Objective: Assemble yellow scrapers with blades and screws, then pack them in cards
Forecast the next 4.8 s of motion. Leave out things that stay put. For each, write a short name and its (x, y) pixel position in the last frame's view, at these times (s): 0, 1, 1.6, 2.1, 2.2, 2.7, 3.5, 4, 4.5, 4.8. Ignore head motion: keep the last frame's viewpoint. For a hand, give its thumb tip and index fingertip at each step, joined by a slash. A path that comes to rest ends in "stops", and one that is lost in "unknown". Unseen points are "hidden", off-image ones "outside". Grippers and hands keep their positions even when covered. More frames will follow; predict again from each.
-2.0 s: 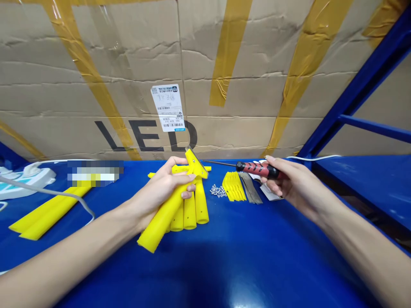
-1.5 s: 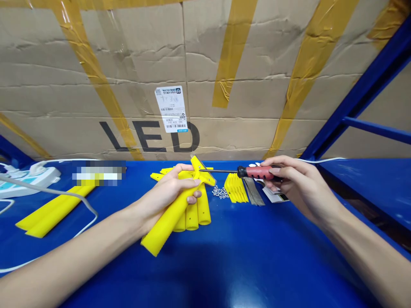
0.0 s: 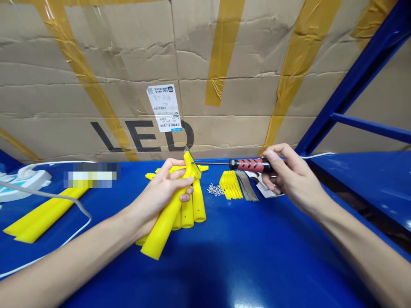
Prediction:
right hand: (267, 153)/(268, 156) (260, 161)/(263, 156) (260, 157)/(260, 161) (259, 160)/(262, 156) (265, 153)/(264, 160) (261, 158)/(259, 159) (258, 163)/(257, 161) (261, 159)/(257, 164) (256, 166)/(258, 165) (253, 163)/(255, 166)

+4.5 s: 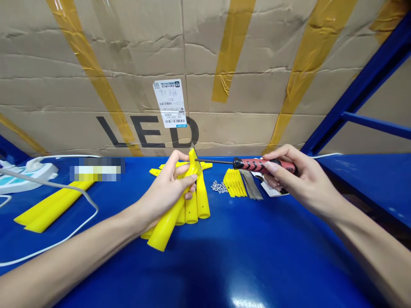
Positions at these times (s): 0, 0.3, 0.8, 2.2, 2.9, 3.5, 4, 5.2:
yellow scraper with blade: (177, 204) (175, 204) (174, 196) (173, 189) (202, 195) (205, 203) (209, 171) (207, 151)
red and black screwdriver: (248, 164) (247, 165) (256, 163) (255, 209) (261, 213) stops
black and white packaging card: hidden hidden hidden (257, 173) (273, 172) (302, 150) (259, 168) (249, 169)
left hand: (203, 175)/(191, 164) (201, 174)/(191, 163) (198, 167)/(193, 155) (198, 162)/(196, 154) (234, 171)/(223, 156) (236, 176)/(224, 160) (208, 150)/(205, 138) (209, 143)/(205, 129)
right hand: (264, 164)/(265, 163) (261, 161)/(263, 164) (262, 156)/(258, 163) (259, 216)/(242, 214) (274, 170)/(267, 173) (308, 159)/(299, 149) (258, 161)/(262, 177) (251, 162)/(260, 172)

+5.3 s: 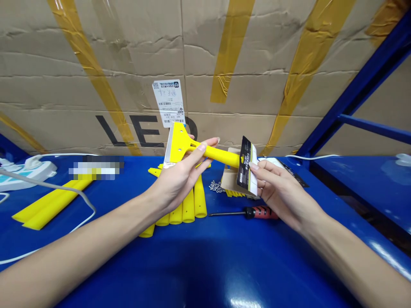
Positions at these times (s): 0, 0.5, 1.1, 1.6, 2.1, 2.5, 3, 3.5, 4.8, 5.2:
yellow scraper with blade: (205, 151) (208, 154) (208, 154) (211, 154) (210, 151) (210, 151) (212, 152) (213, 155) (252, 202) (265, 209)
black and white packaging card: (244, 170) (248, 177) (243, 182) (241, 175) (241, 166) (244, 166) (246, 160) (241, 165) (230, 184) (227, 180)
left hand: (208, 145)/(202, 129) (209, 147)/(210, 130) (213, 145)/(213, 143) (211, 143)/(213, 143) (209, 141)/(208, 139) (208, 141)/(207, 138) (210, 143)/(207, 141) (214, 148)/(211, 132) (232, 161)/(237, 151) (224, 180)/(224, 155)
right hand: (247, 163)/(258, 172) (247, 169)/(235, 162) (246, 170)/(233, 166) (244, 174)/(233, 158) (247, 178)/(241, 163) (248, 178)/(242, 163) (248, 170)/(252, 174) (247, 173)/(242, 166) (236, 188)/(229, 181) (235, 184)/(235, 195)

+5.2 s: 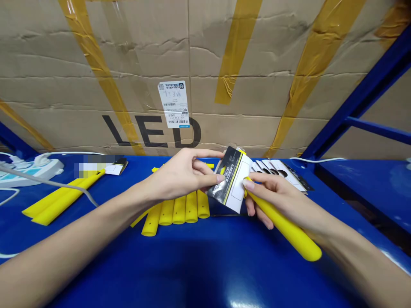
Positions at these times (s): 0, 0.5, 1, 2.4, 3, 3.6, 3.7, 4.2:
yellow scraper with blade: (270, 210) (263, 221) (203, 214) (64, 192) (76, 192) stops
black and white packaging card: (231, 181) (234, 182) (196, 163) (104, 166) (109, 163) stops
yellow scraper handle: (145, 213) (145, 213) (145, 213) (145, 213) (150, 195) (166, 178) (176, 175) (207, 165)
left hand: (228, 180)/(228, 156) (223, 172)/(225, 149) (184, 154)/(194, 133) (82, 170)/(81, 164) (168, 186)/(158, 177) (174, 173)/(167, 160) (185, 171)/(177, 156) (219, 168)/(217, 161)
right hand: (240, 185)/(239, 196) (237, 185)/(243, 206) (201, 160)/(200, 164) (115, 164)/(126, 156) (182, 159)/(184, 158) (244, 170)/(243, 169) (248, 176)/(249, 175) (243, 167)/(240, 163)

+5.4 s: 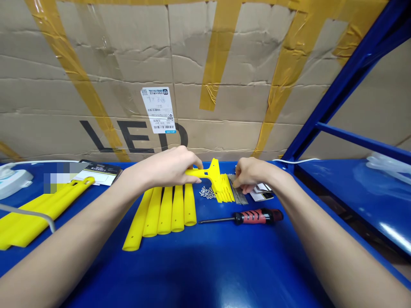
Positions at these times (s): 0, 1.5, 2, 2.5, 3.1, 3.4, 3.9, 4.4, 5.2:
yellow scraper handle: (183, 175) (172, 178) stops
silver metal blade: (236, 189) (210, 176) (205, 180) (206, 179) (204, 177) (205, 178) (204, 177) (202, 177) (199, 176)
yellow clamp plate: hidden hidden hidden (225, 190) (225, 190) (227, 187) (220, 162) (223, 161) (199, 176)
left hand: (202, 180)/(201, 171) (180, 186)/(181, 177) (181, 186)/(181, 176) (180, 187)/(183, 176) (179, 186)/(180, 176) (180, 187)/(179, 178) (179, 187)/(179, 177) stops
right hand: (238, 189)/(238, 186) (205, 176)/(210, 167) (197, 179)/(208, 181) (199, 177)/(199, 163) (228, 184)/(227, 176) (230, 188)/(224, 177) (225, 165)/(228, 163) (217, 159)/(228, 160) (196, 174)/(205, 161)

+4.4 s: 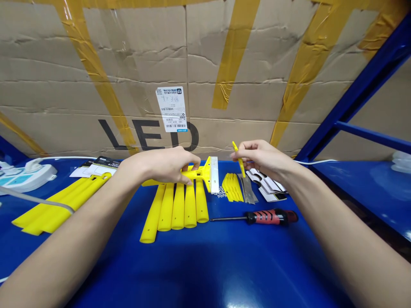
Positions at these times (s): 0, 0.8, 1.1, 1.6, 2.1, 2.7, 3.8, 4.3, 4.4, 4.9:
yellow clamp plate: (239, 159) (215, 173) (211, 175) (211, 174) (208, 173) (208, 174) (201, 177) stops
left hand: (191, 183)/(191, 175) (189, 183)/(190, 175) (191, 182)/(192, 175) (199, 182)/(192, 177) (206, 178)/(194, 180) (208, 176)/(193, 180) (202, 175)/(188, 179) stops
right hand: (230, 157)/(242, 159) (210, 172)/(217, 160) (207, 173)/(218, 162) (206, 172)/(215, 165) (204, 174)/(215, 166) (209, 173)/(213, 169) (226, 183)/(219, 184) (228, 181)/(221, 180) (231, 181)/(222, 179) (228, 188)/(218, 185)

